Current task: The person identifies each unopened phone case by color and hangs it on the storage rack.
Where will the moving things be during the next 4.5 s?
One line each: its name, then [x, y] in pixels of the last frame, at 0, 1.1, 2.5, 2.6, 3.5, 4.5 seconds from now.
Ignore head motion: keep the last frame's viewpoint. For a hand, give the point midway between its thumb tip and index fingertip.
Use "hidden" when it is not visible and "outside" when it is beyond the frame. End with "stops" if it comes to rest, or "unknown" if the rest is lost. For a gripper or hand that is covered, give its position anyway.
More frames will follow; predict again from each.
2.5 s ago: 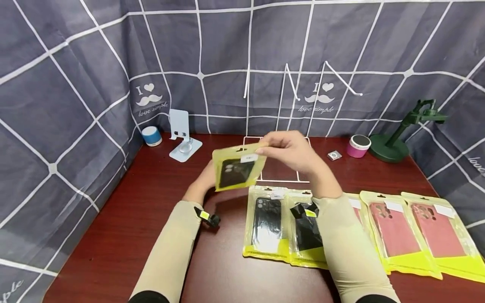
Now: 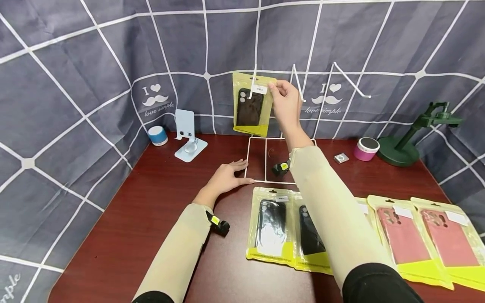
black phone case in yellow pouch: [271, 225] [271, 225] [269, 219] [269, 217] [271, 209] [262, 148]
right hand: [271, 84] [285, 189] [286, 186] [286, 185] [292, 179] [282, 127]

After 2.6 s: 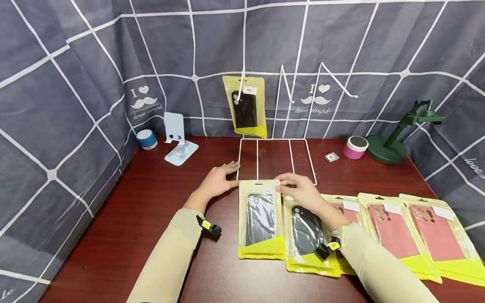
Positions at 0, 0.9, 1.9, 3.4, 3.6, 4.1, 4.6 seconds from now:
black phone case in yellow pouch: [261, 218] [263, 210] [246, 150] [240, 113] [241, 113] [241, 111] [237, 112]
right hand: [278, 185] [284, 180] [270, 127] [253, 125] [254, 124] [262, 122] [271, 137]

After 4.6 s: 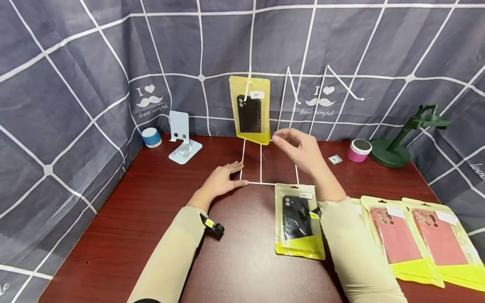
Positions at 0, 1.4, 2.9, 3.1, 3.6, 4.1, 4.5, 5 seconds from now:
black phone case in yellow pouch: [297, 220] [297, 220] [289, 208] [285, 180] [255, 141] [246, 138] [247, 136] [244, 132]
right hand: [277, 138] [317, 191] [301, 172] [300, 152] [269, 106] [263, 101] stops

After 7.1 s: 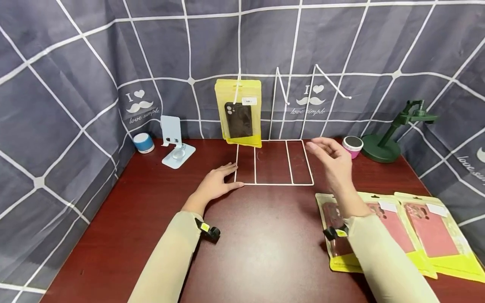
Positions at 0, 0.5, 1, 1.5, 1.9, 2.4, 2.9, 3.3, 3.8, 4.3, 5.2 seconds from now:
pink phone case in yellow pouch: [338, 233] [338, 233] [338, 233] [341, 222] [341, 213] [341, 210] [342, 208] [318, 199] [288, 147] [287, 138] [282, 114]
right hand: [314, 144] [347, 185] [348, 198] [349, 190] [354, 182] [356, 178] [357, 178] [340, 166] [311, 114] [308, 105] [303, 87]

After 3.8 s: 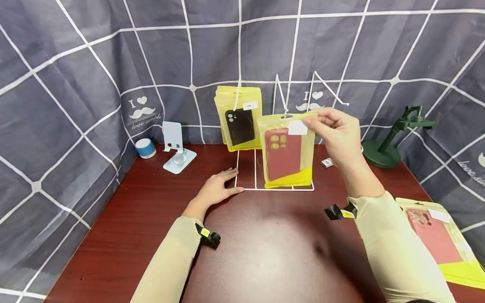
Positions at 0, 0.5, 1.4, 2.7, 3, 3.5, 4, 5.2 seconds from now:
pink phone case in yellow pouch: [286, 151] [286, 143] [280, 120] stops
pink phone case in yellow pouch: [382, 235] [382, 235] [382, 235] [382, 235] [382, 235] [382, 235] [382, 235] [370, 232]
right hand: [309, 119] [306, 110] [302, 93] [306, 98] [316, 109] [341, 143] [374, 183] [369, 196]

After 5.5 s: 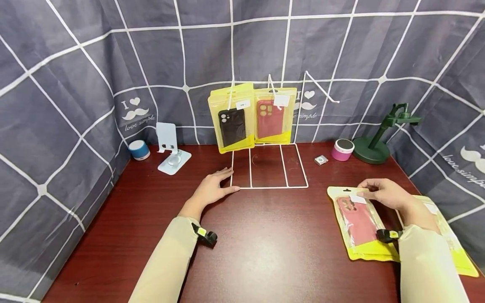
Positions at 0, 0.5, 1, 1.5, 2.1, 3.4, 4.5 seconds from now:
pink phone case in yellow pouch: [359, 222] [347, 213] [344, 203] hidden [279, 143] [270, 124] [263, 116]
right hand: [361, 193] [356, 184] [359, 176] [336, 150] [304, 119] [296, 101] [292, 94]

